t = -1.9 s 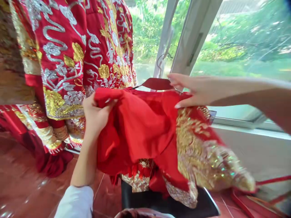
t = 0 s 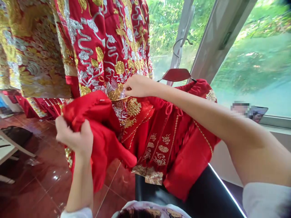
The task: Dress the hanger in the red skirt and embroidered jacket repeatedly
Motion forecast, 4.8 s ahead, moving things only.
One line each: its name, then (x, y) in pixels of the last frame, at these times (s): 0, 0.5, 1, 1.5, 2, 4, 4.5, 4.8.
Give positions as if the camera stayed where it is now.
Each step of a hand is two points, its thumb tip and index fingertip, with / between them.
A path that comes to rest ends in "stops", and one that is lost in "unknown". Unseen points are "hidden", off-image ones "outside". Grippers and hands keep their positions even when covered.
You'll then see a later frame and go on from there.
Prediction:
red jacket with gold phoenix embroidery: (98, 130) (122, 118) (137, 126) (133, 116) (139, 123) (139, 119) (134, 99) (133, 102)
red pleated skirt with gold trim: (166, 139) (166, 139) (166, 139) (166, 139) (166, 139) (177, 131) (173, 131) (174, 127)
dark red hanger with metal hook: (176, 74) (176, 74) (176, 74) (176, 74) (176, 74) (178, 73) (181, 70) (180, 69)
left hand: (86, 120)/(78, 120) (127, 95)/(121, 87) (118, 109)/(113, 119) (159, 108)/(159, 111) (151, 92)/(145, 88) (174, 69)/(170, 71) unknown
right hand: (125, 92)/(127, 93) (132, 80)/(129, 80) (149, 77)/(148, 80) (145, 71)/(141, 72) (153, 77)/(150, 77) (178, 86)/(182, 83) (190, 70)/(186, 62) (193, 74)/(185, 59)

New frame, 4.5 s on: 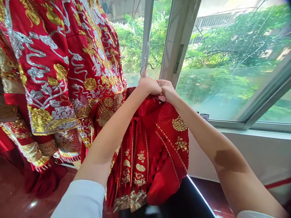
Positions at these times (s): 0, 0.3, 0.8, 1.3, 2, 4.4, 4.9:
red jacket with gold phoenix embroidery: (108, 118) (108, 121) (110, 118) (112, 117) (123, 118) (142, 137) (145, 137)
red pleated skirt with gold trim: (148, 151) (148, 148) (147, 144) (147, 147) (151, 149) (138, 171) (138, 171)
right hand: (156, 91)/(152, 85) (158, 95)/(151, 82) (157, 93)/(155, 87) (160, 109)/(153, 102) (171, 91)/(169, 89) unknown

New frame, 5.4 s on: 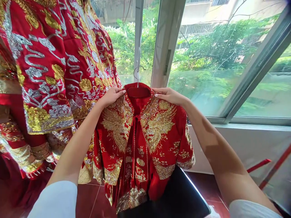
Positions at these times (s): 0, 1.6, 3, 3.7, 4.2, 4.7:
red jacket with gold phoenix embroidery: (140, 133) (139, 125) (138, 134) (141, 129) (138, 130) (139, 125)
left hand: (127, 92)/(120, 97) (123, 85)/(116, 93) (131, 112)/(122, 101) (141, 150)/(142, 156) (128, 146)/(129, 148) (137, 142)/(139, 141)

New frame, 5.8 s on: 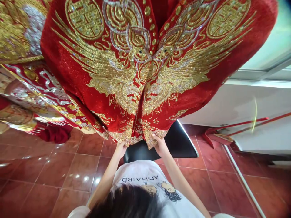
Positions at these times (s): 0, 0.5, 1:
right hand: (153, 134)/(153, 130) (142, 143)/(144, 137) (142, 141)/(144, 136)

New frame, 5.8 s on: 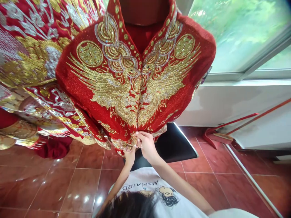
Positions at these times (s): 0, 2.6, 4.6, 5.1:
red jacket with gold phoenix embroidery: (139, 94) (142, 102) (186, 135) (191, 143)
red pleated skirt with gold trim: hidden (143, 170) hidden (143, 122)
left hand: (136, 143)/(133, 142) (105, 59)/(67, 29) unknown

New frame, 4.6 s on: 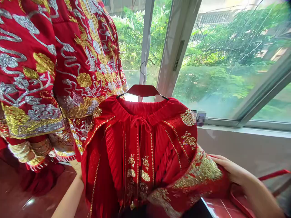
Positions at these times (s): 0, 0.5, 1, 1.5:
red jacket with gold phoenix embroidery: (191, 182) (194, 191) (199, 207) (199, 207)
red pleated skirt with gold trim: hidden (145, 156) (140, 148) (142, 158)

